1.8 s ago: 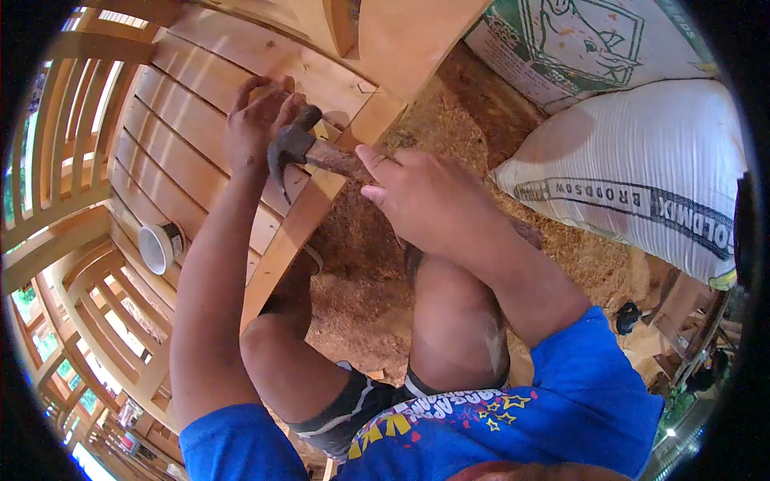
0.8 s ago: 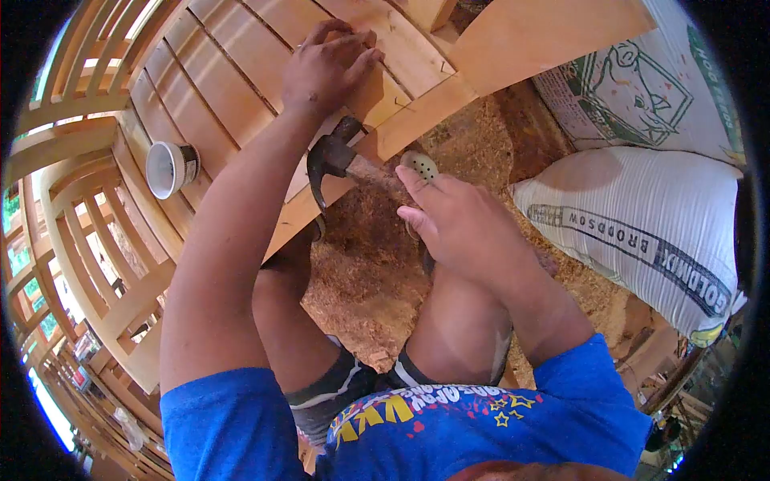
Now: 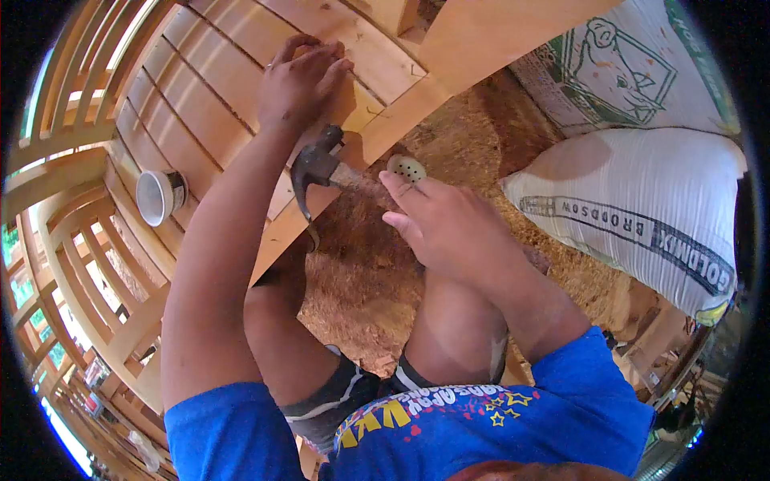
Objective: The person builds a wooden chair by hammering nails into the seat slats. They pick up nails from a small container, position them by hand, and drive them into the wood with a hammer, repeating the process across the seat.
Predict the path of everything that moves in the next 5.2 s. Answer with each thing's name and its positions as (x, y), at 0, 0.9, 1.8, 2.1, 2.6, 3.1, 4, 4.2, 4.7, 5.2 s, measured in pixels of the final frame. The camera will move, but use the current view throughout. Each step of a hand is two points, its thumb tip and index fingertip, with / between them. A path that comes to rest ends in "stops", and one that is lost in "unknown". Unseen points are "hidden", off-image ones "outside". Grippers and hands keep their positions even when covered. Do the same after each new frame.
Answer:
claw hammer with wooden handle: (348, 178) (381, 123) (385, 126) (380, 144) (343, 185) (349, 176) (357, 180) (367, 140) (372, 125) (380, 120)
right hand: (395, 219)/(395, 177) (419, 166)/(423, 134) (423, 170)/(425, 135) (419, 194)/(420, 150) (385, 222)/(383, 182) (388, 215)/(388, 175) (399, 220)/(400, 180) (408, 188)/(410, 147) (412, 168)/(413, 131) (417, 167)/(419, 129)

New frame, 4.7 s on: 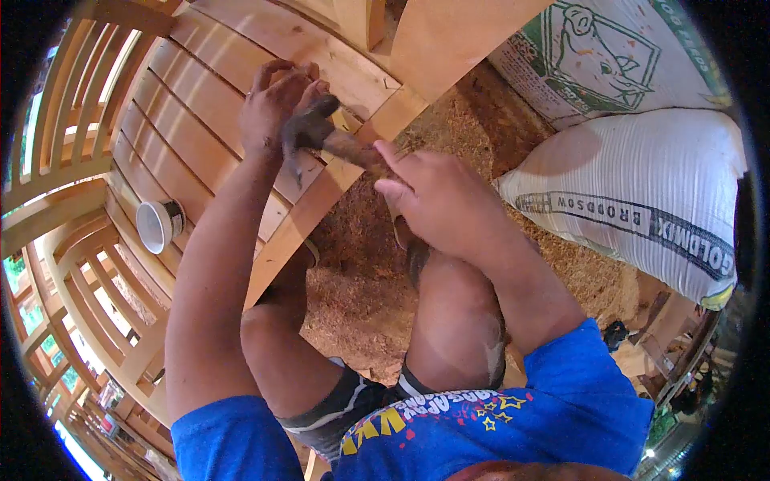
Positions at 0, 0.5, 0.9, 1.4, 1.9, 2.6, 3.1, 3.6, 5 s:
claw hammer with wooden handle: (344, 146) (353, 140) (342, 153) (359, 136) (353, 138) (386, 168) (320, 228) (330, 200) (455, 110)
right hand: (386, 184)/(387, 147) (393, 182)/(393, 144) (386, 189)/(388, 148) (393, 171)/(397, 134) (390, 180)/(392, 139) (414, 219)/(419, 171) (368, 259)/(359, 219) (373, 236)/(368, 195) (456, 206)/(463, 142)

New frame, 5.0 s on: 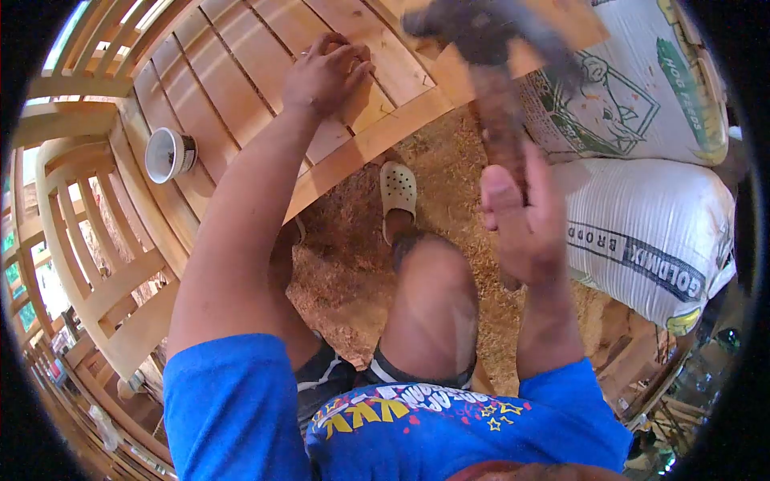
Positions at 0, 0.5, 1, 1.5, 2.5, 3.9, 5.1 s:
claw hammer with wooden handle: (498, 106) (589, 84) (613, 162) (457, 172) (534, 67) (453, 110) (334, 405)
left hand: (366, 66)/(358, 53) (365, 67)/(357, 53) (365, 67)/(360, 56) (369, 67)/(359, 50) (368, 66)/(357, 45) (365, 65)/(360, 55) (317, 411)/(313, 402)
right hand: (488, 173)/(495, 133) (538, 159)/(514, 127) (471, 179)/(470, 142) (453, 206)/(463, 207) (496, 111)/(503, 103) (445, 140)/(462, 148) (321, 416)/(330, 408)

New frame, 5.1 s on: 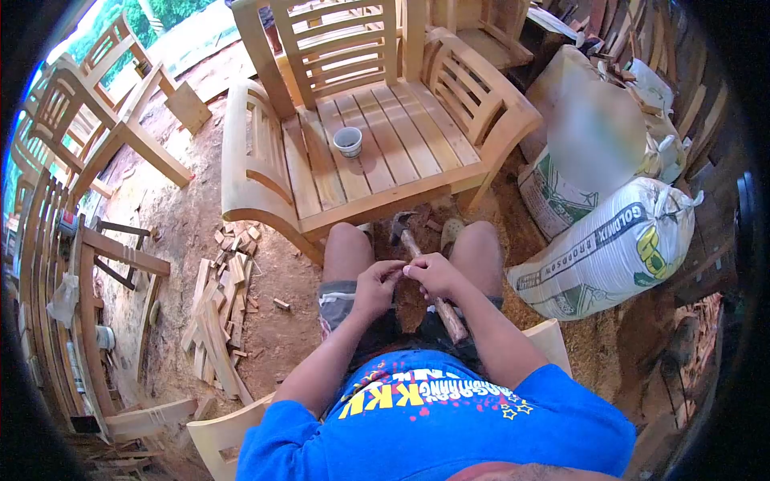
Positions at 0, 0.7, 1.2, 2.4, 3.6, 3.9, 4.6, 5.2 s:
claw hammer with wooden handle: (419, 257) (426, 142) (444, 124) (433, 79) (437, 112) stops
left hand: (399, 271)/(400, 262) (394, 88)/(392, 88) (416, 81)/(412, 78) (414, 83)/(414, 82) (345, 147)/(341, 149) (343, 150)/(340, 152) (344, 129)/(343, 126) (377, 88)/(377, 96)
right hand: (404, 270)/(406, 278) (424, 153)/(429, 151) (442, 129)/(448, 129) (427, 85)/(432, 84) (435, 119)/(441, 120) stops

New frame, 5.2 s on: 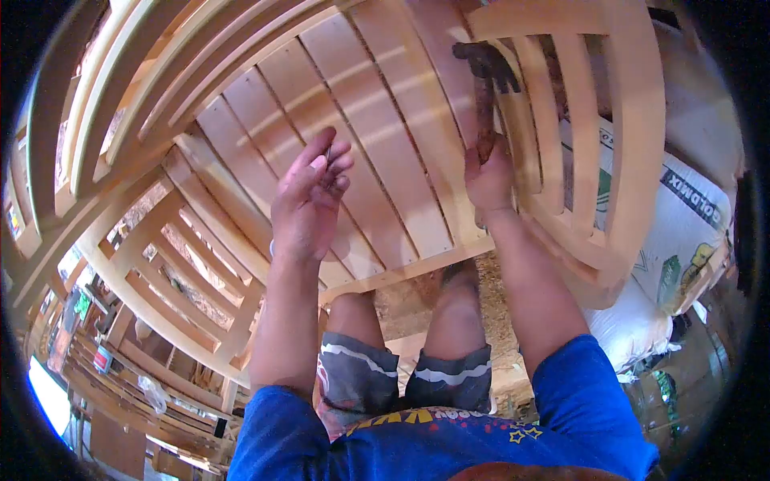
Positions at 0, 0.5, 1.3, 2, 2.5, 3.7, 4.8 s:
claw hammer with wooden handle: (484, 108) (485, 111) (464, 74) (455, 59) (472, 110) (478, 125) (442, 84)
small metal nails: (328, 168) (372, 5) hidden hidden hidden hidden hidden
left hand: (318, 158)/(322, 131) outside (389, 5)/(375, 3) (394, 11)/(378, 2) (406, 22)/(387, 6) (441, 109)/(441, 84) (434, 114)/(435, 92)
right hand: (472, 147)/(485, 134) (471, 145)/(486, 134) (452, 120)/(468, 110) (439, 87)/(457, 80) (462, 151)/(469, 146) (484, 169)/(496, 155) (458, 127)/(472, 102)

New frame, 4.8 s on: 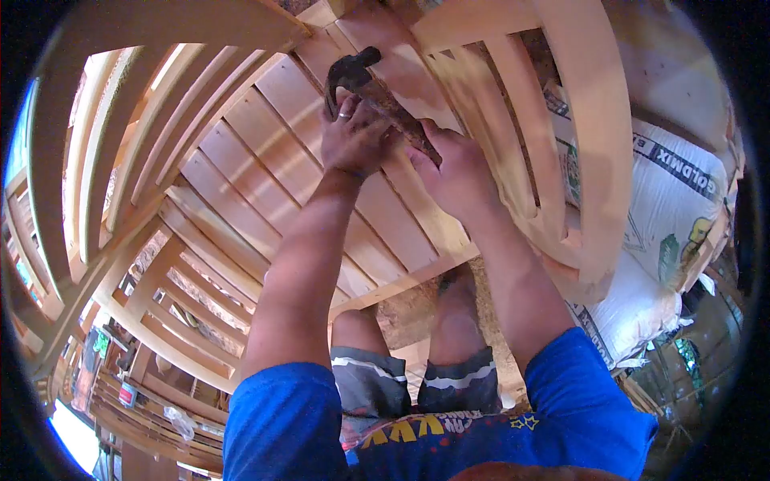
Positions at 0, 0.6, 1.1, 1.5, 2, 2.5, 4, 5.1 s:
left hand: (395, 135)/(393, 114) (390, 135)/(387, 118) (386, 135)/(386, 114) (392, 131)/(391, 109) (391, 136)/(392, 111) (396, 134)/(394, 108) (378, 136)/(389, 113) (383, 138)/(398, 106)
right hand: (413, 151)/(424, 122) (414, 148)/(426, 124) (411, 150)/(421, 121) (410, 150)/(422, 120) (411, 151)/(419, 120) (414, 154)/(425, 124) (403, 165)/(417, 133) (402, 165)/(414, 132)

